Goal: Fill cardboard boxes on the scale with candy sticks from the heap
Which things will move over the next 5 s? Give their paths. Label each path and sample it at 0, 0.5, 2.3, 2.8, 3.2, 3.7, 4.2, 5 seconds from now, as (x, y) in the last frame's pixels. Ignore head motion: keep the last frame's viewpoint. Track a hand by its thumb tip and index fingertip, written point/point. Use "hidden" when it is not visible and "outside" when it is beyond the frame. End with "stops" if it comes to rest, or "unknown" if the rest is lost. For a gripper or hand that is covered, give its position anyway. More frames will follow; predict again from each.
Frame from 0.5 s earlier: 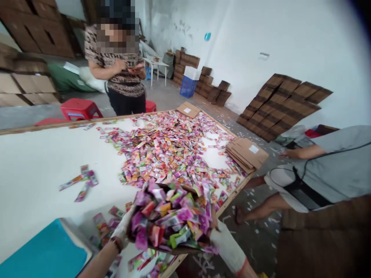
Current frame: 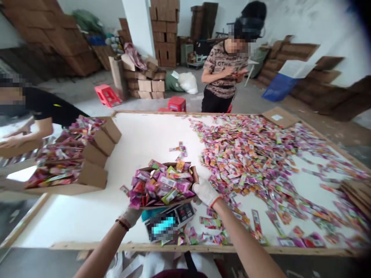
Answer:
cardboard box of candy sticks: (215, 195) (160, 188) stops
handful of candy sticks: hidden hidden hidden hidden (154, 192) (214, 166) hidden hidden

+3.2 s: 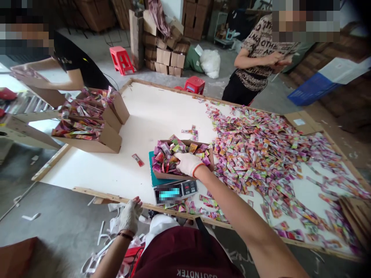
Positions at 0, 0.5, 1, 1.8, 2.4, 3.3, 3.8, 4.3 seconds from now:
handful of candy sticks: (173, 162) (240, 150) hidden hidden hidden hidden hidden hidden
left hand: (135, 200)/(138, 197) (136, 198)/(139, 196) (138, 172)/(140, 169) (137, 186)/(141, 183) (144, 183)/(147, 179) (144, 179)/(145, 176) (138, 187)/(139, 184) (144, 190)/(144, 187)
right hand: (177, 165)/(174, 159) (239, 156)/(239, 152) (232, 164)/(228, 158) (231, 148)/(233, 142) (211, 156)/(207, 152) (212, 151)/(212, 142) (215, 182)/(215, 181) (232, 171)/(230, 174)

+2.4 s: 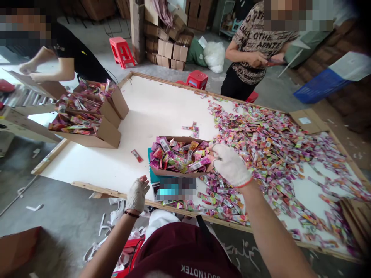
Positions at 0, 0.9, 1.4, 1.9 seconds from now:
left hand: (142, 180)/(145, 176) (142, 177)/(143, 173) (136, 184)/(137, 181) (141, 187)/(142, 184)
right hand: (211, 155)/(207, 151) (212, 150)/(212, 140) (214, 180)/(214, 179) (232, 171)/(230, 173)

